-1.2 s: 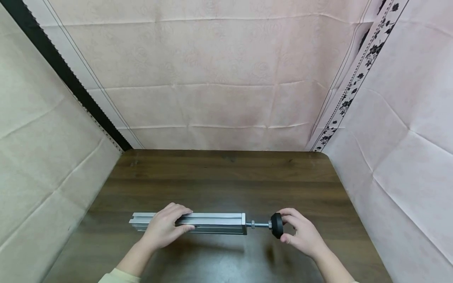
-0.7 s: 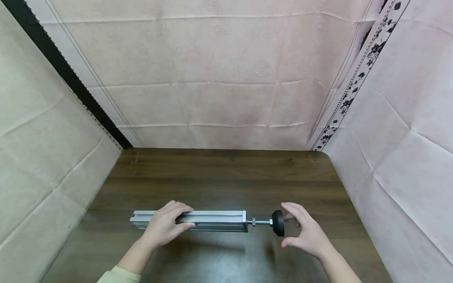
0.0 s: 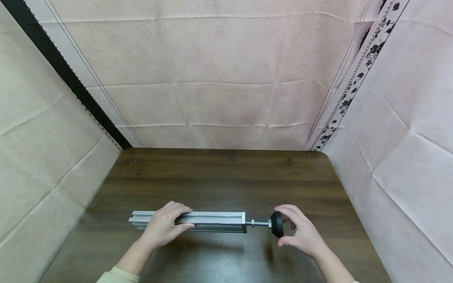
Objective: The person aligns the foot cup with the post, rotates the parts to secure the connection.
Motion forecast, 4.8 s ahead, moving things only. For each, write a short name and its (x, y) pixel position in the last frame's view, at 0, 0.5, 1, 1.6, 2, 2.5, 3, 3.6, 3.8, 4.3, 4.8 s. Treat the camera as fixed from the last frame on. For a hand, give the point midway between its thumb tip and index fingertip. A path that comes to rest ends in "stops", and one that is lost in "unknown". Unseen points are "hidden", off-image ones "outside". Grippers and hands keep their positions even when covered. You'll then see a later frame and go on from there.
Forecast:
aluminum post with black foot cup: (210, 222) (211, 223) (218, 213) (226, 205) (232, 206) (229, 206) (225, 206) (223, 206) (221, 207) stops
left hand: (191, 220) (191, 221) (196, 216) (204, 213) (213, 214) stops
right hand: (275, 226) (278, 220) (270, 214) (244, 214) (239, 209) (235, 207) (230, 204) (228, 203) (226, 203) (222, 206) (223, 210)

